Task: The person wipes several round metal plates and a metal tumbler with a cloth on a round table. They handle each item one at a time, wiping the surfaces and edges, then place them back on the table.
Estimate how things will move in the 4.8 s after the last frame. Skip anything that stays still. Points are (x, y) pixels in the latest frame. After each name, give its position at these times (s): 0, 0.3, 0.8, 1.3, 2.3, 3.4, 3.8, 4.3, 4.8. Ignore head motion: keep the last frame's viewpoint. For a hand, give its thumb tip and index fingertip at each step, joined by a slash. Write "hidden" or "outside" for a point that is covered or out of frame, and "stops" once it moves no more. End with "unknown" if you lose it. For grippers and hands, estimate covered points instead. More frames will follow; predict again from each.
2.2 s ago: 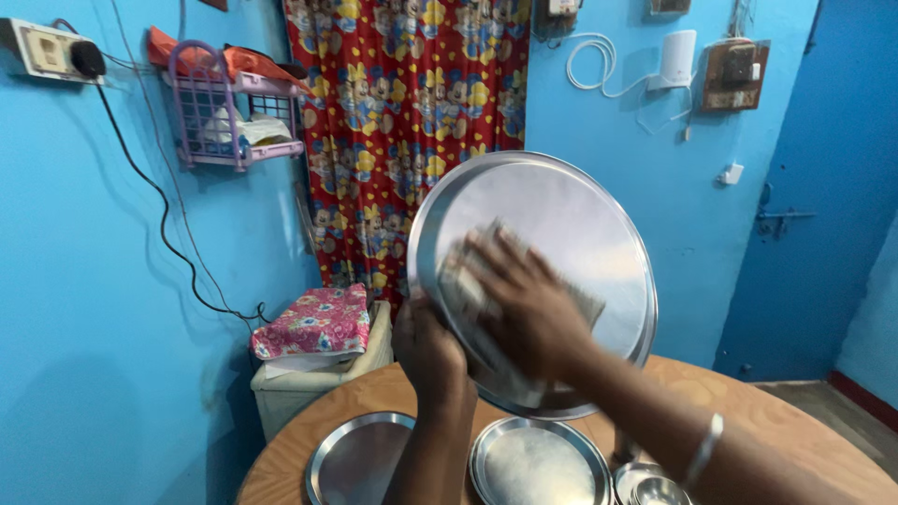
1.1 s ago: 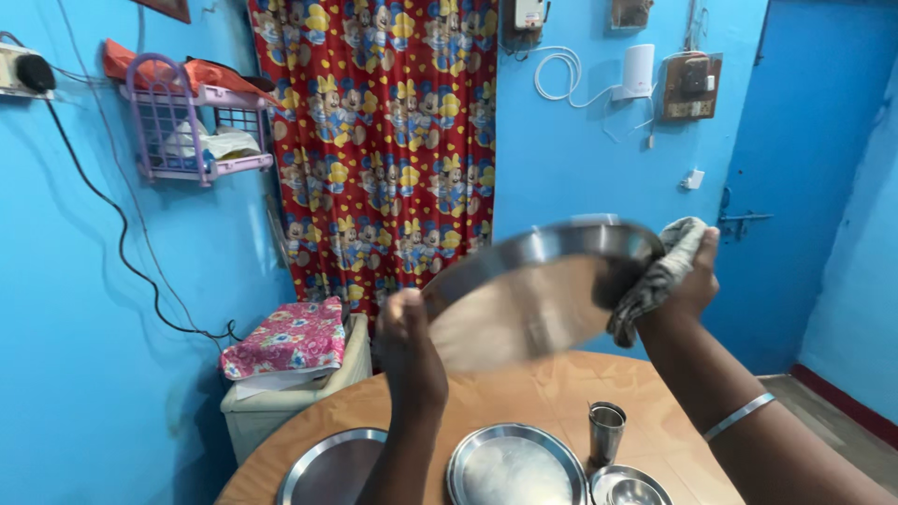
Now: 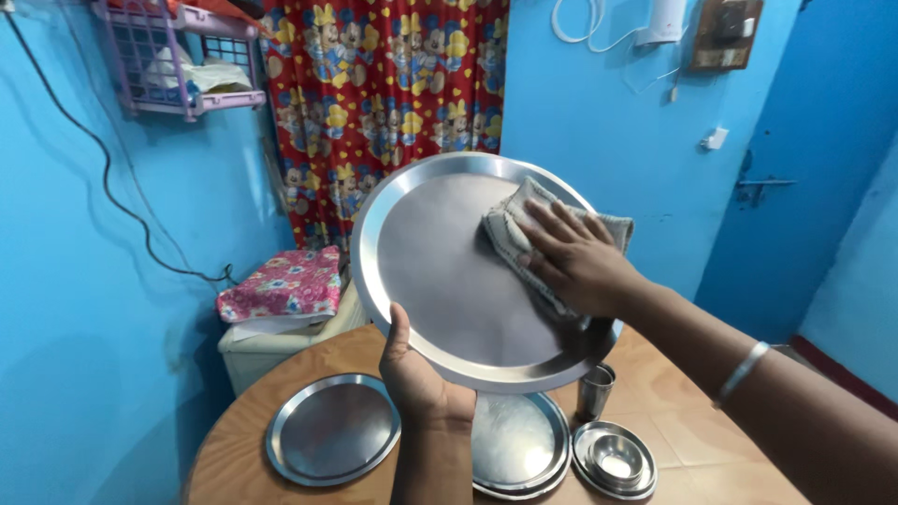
shallow round steel plate: (487, 272) (498, 268) (504, 265) (508, 262) (548, 268) (520, 275) (537, 291) (478, 292) (484, 282)
white checked cloth: (544, 250) (510, 272) (511, 252) (510, 250) (496, 232) (503, 261) (489, 304) (555, 315) (546, 300)
left hand: (393, 309)/(423, 281) (398, 307)/(431, 279) (406, 310)/(434, 284) (419, 311)/(442, 291) (460, 296)/(480, 273) (438, 325)/(455, 297) (453, 332)/(470, 300) (413, 331)/(430, 298) (410, 317)/(428, 301)
right hand: (523, 261)/(512, 215) (514, 300)/(481, 258) (509, 278)/(488, 235) (507, 276)/(487, 225) (487, 253)/(471, 225) (499, 290)/(485, 235) (490, 350)/(462, 304) (564, 333)/(543, 308) (552, 313)/(551, 291)

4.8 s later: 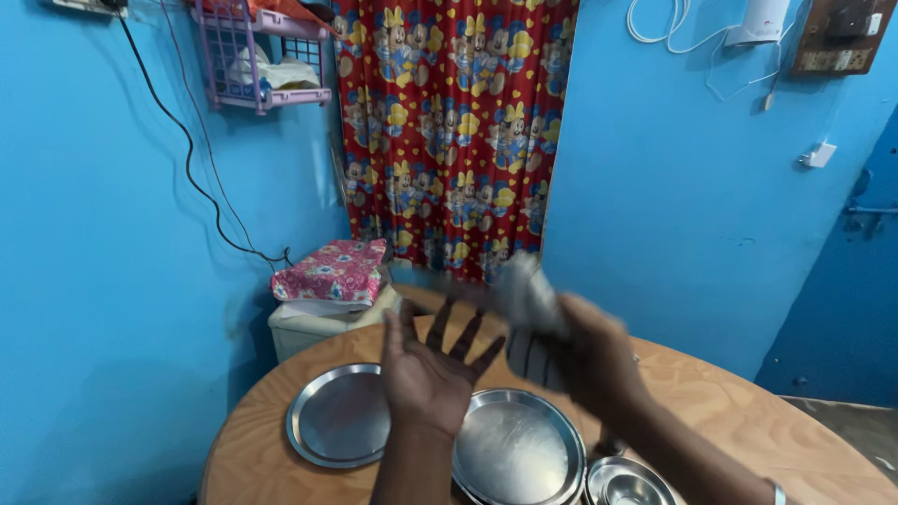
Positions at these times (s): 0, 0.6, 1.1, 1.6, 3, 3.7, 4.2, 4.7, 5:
shallow round steel plate: (470, 292) (487, 333) (530, 297) (549, 285) (569, 273) (548, 283) (573, 314) (517, 263) (512, 253)
white checked cloth: (533, 320) (610, 303) (491, 338) (505, 287) (719, 253) (533, 324) (520, 301) (593, 330) (499, 309)
left hand: (387, 319)/(416, 304) (344, 336)/(382, 328) (386, 300)/(425, 293) (421, 274)/(447, 265) (438, 297)/(475, 292) (418, 269)/(431, 253) (445, 285)/(476, 283) (409, 259)/(426, 251) (412, 247)/(436, 243)
right hand: (536, 334)/(541, 310) (610, 267)/(597, 268) (468, 389)/(451, 324) (499, 311)/(487, 250) (765, 198)/(721, 201) (514, 321)/(503, 279) (496, 288)/(506, 230) (595, 319)/(629, 287) (470, 312)/(477, 268)

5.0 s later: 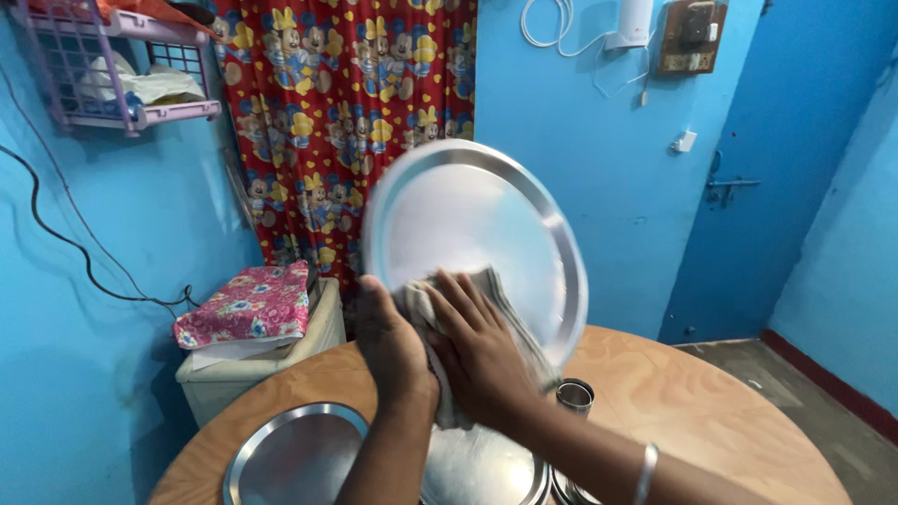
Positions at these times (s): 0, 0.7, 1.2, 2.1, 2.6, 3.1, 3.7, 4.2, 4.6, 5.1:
shallow round steel plate: (474, 272) (550, 305) (649, 322) (584, 296) (520, 312) (487, 341) (473, 367) (473, 371) (471, 367) (474, 362)
white checked cloth: (470, 334) (631, 352) (746, 251) (665, 259) (595, 300) (545, 317) (524, 351) stops
left hand: (366, 281)/(389, 271) (471, 304)/(482, 297) (618, 281)/(609, 304) (586, 253)/(576, 262) (507, 332)/(502, 332) (466, 368)/(470, 364) (452, 388)/(443, 395) (455, 395)/(448, 400) (458, 399)/(454, 408) (465, 391)/(462, 404)
right hand: (439, 342)/(439, 293) (646, 306)/(657, 296) (731, 229)/(746, 206) (665, 233)/(667, 241) (590, 268)/(589, 277) (539, 295)/(537, 305) (521, 335)/(522, 337) (519, 338)/(521, 336) (525, 333)/(526, 333) (528, 334)/(533, 324)

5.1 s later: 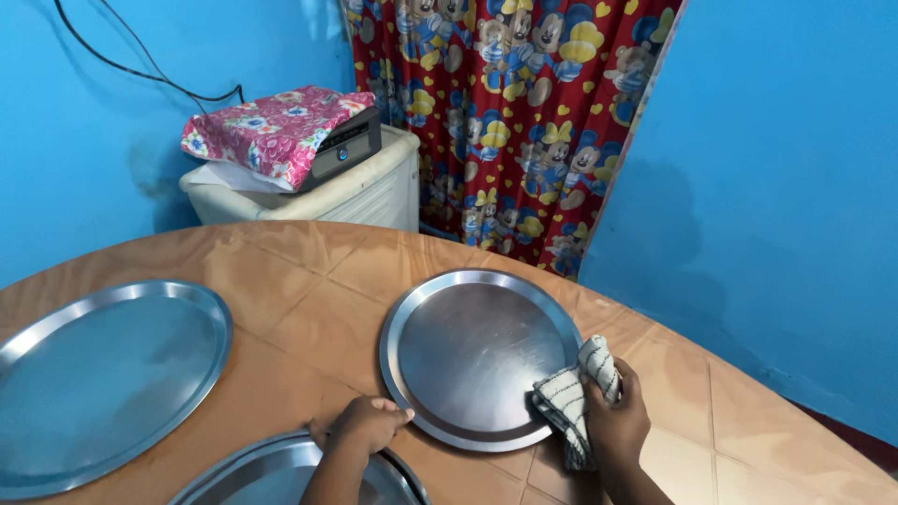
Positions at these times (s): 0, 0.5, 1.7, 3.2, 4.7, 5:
shallow round steel plate: (481, 359) (479, 339) (479, 339) (479, 339) hidden hidden
white checked cloth: (575, 400) (601, 427) outside outside hidden hidden
deep round steel plate: (295, 480) (295, 480) (295, 480) outside outside hidden
left hand: (412, 410)/(400, 425) (391, 436)/(354, 380) outside outside unknown
right hand: (588, 378)/(614, 361) (618, 408)/(640, 395) outside outside unknown

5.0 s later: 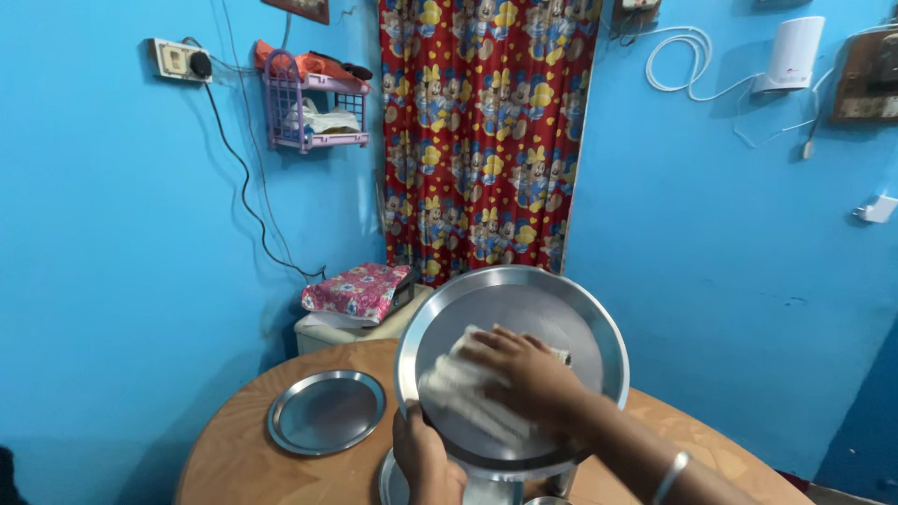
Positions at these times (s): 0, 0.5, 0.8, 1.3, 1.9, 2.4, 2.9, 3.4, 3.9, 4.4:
white checked cloth: (477, 382) (519, 352) (511, 318) (486, 313) (425, 342) (418, 315) (414, 263) (402, 354) (426, 361) (506, 286)
deep round steel plate: (511, 370) (503, 373) (485, 357) (442, 331) (449, 312) (439, 316) (463, 329) (436, 328) (418, 325) (455, 338)
left hand: (410, 402)/(419, 392) (390, 398)/(402, 387) (369, 376)/(390, 370) (332, 356)/(354, 351) (334, 342)/(362, 334) (320, 347)/(348, 336) (336, 339)/(365, 337) (311, 361)/(344, 350) (285, 360)/(325, 345) (320, 352)/(346, 344)
right hand: (482, 394)/(457, 352) (500, 395)/(494, 349) (487, 358)/(463, 316) (463, 352)/(437, 317) (416, 393)/(392, 350) (405, 356)/(386, 311) (394, 304)/(384, 253) (385, 407)/(357, 357) (417, 404)/(390, 354) (477, 314)/(468, 267)

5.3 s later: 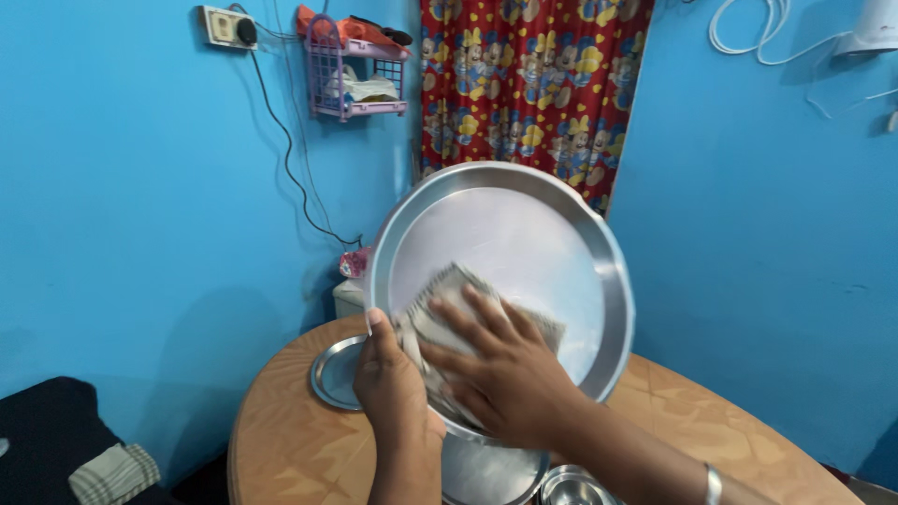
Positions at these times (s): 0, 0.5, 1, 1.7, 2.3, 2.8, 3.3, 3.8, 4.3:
white checked cloth: (470, 337) (544, 245) (536, 193) (502, 334) (554, 304) (555, 302) (583, 309) (613, 300) (562, 317)
deep round steel plate: (498, 300) (494, 269) (544, 280) (480, 247) (503, 243) (496, 241) (488, 262) (503, 255) (501, 245)
left hand: (368, 313)/(402, 303) (364, 274)/(393, 274) (405, 279)/(426, 280) (368, 287)/(396, 280) (477, 291)/(496, 282) (471, 286)/(476, 276) (446, 297)/(441, 280) (428, 308)/(440, 292) (460, 311)/(495, 282)
right hand: (455, 388)/(426, 339) (518, 274)/(514, 229) (509, 221)/(503, 172) (492, 378)/(478, 321) (549, 332)/(532, 302) (559, 329)/(545, 308) (590, 331)/(567, 310) (626, 323)/(602, 304) (565, 351)/(548, 329)

